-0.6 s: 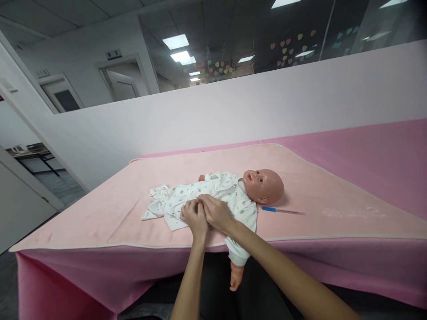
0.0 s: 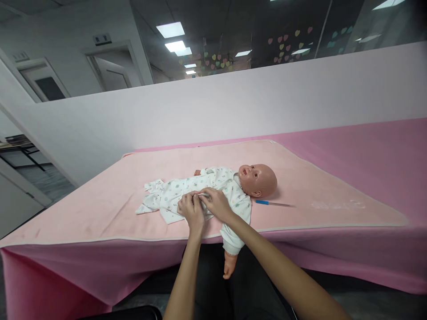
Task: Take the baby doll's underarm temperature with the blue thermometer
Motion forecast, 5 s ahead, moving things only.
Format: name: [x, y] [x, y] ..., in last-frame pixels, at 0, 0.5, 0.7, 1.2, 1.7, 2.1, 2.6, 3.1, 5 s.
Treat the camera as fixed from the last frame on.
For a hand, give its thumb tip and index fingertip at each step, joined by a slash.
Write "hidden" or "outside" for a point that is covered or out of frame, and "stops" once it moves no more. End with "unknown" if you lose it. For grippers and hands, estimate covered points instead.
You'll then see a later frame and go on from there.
left hand: [194, 196]/[199, 194] [195, 195]/[200, 193] [195, 195]/[199, 193] [194, 196]/[198, 194] [195, 195]/[199, 195] [195, 195]/[199, 194] [193, 189]/[194, 185] [225, 189]/[224, 185] [216, 154]/[215, 155]
right hand: [202, 196]/[198, 196] [202, 193]/[198, 194] [201, 192]/[199, 194] [202, 196]/[197, 194] [202, 195]/[197, 192] [205, 193]/[198, 191] [263, 192]/[256, 188] [286, 204]/[280, 203] [218, 158]/[219, 155]

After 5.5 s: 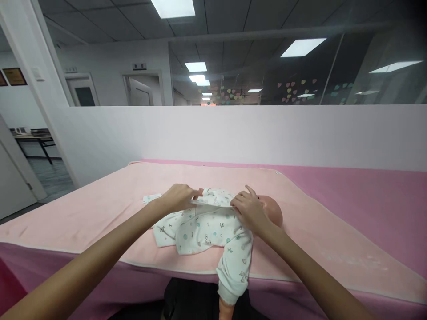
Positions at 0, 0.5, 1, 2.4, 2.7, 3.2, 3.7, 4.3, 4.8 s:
left hand: [194, 205]/[191, 203] [222, 188]/[219, 190] [223, 191]/[216, 201] [220, 189]/[214, 199] [217, 190]/[213, 196] [217, 190]/[213, 197] [218, 190]/[213, 197] [217, 190]/[213, 197] [219, 187]/[219, 185]
right hand: [239, 205]/[234, 212] [254, 191]/[254, 197] [267, 192]/[259, 195] [276, 191]/[266, 191] [269, 195]/[260, 201] [279, 189]/[274, 187] [269, 194]/[258, 197] [280, 188]/[272, 184] [268, 194]/[258, 198]

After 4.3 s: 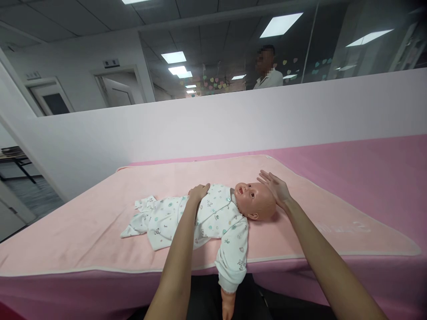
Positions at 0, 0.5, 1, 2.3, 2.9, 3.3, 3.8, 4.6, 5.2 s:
blue-tipped glass thermometer: hidden hidden hidden hidden hidden [233, 175] [239, 177] [211, 185] [210, 183]
left hand: [209, 185]/[207, 192] [209, 181]/[210, 179] [231, 209]/[225, 203] unknown
right hand: [269, 173]/[261, 170] [258, 180]/[249, 186] [257, 179]/[248, 186] [251, 174]/[249, 177] [203, 198]/[202, 196] [247, 177]/[244, 174] [259, 188]/[256, 184] [230, 183]/[227, 183] [229, 180]/[225, 176]

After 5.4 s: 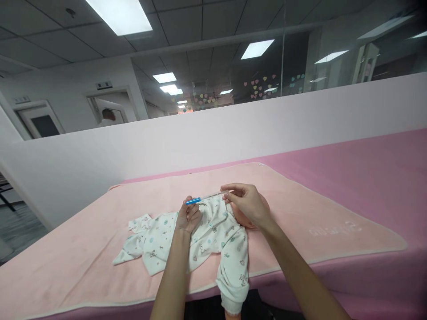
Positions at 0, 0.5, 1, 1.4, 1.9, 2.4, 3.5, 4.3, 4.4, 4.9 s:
blue-tipped glass thermometer: [206, 197] [208, 198] [217, 202] [272, 239] stops
left hand: [186, 199]/[189, 202] [189, 201]/[191, 204] [196, 203]/[197, 203] [226, 208]/[227, 208] [215, 201]/[216, 201] [214, 201]/[214, 197] [221, 208]/[222, 206] [221, 212]/[222, 210] stops
right hand: [225, 194]/[220, 189] [226, 194]/[224, 194] [237, 197]/[235, 200] [289, 231]/[287, 234] [237, 217]/[232, 214] [227, 216]/[221, 208] [224, 212]/[220, 207] [226, 212]/[226, 212] [226, 212]/[225, 212] [227, 213]/[221, 211]

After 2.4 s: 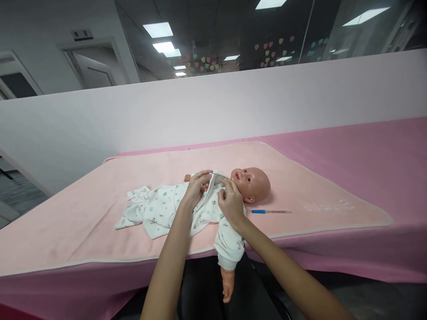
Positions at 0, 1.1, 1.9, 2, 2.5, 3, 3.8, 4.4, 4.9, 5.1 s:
left hand: [213, 176]/[213, 173] [220, 183]/[221, 181] [219, 186]/[221, 185] [220, 186]/[220, 185] [220, 188]/[218, 185] [219, 186]/[221, 183] [198, 199]/[204, 193] [198, 198]/[203, 192] [197, 198]/[200, 191] [197, 200]/[203, 195]
right hand: [225, 191]/[219, 183] [222, 187]/[219, 182] [225, 187]/[224, 187] [225, 187]/[224, 187] [226, 188]/[220, 186] [220, 187]/[219, 186] [209, 199]/[202, 199] [207, 199]/[205, 201] [209, 199]/[206, 199] [206, 201]/[201, 200]

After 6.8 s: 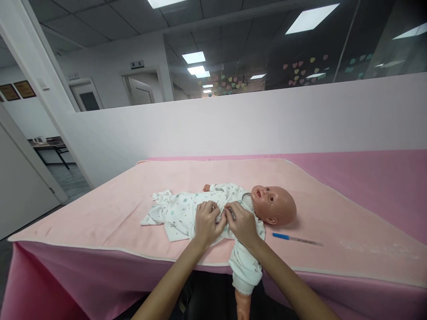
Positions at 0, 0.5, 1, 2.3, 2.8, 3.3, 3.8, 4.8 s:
left hand: [222, 213]/[221, 218] [222, 214]/[223, 212] [220, 214]/[224, 213] [196, 217]/[196, 217] [204, 222]/[207, 217] [209, 216]/[209, 215] [205, 217]/[209, 216] [209, 216]/[210, 211]
right hand: [228, 209]/[225, 211] [229, 210]/[224, 210] [230, 210]/[224, 210] [230, 211]/[223, 205] [215, 213]/[213, 213] [214, 212]/[213, 213] [214, 211]/[213, 213] [220, 208]/[217, 206]

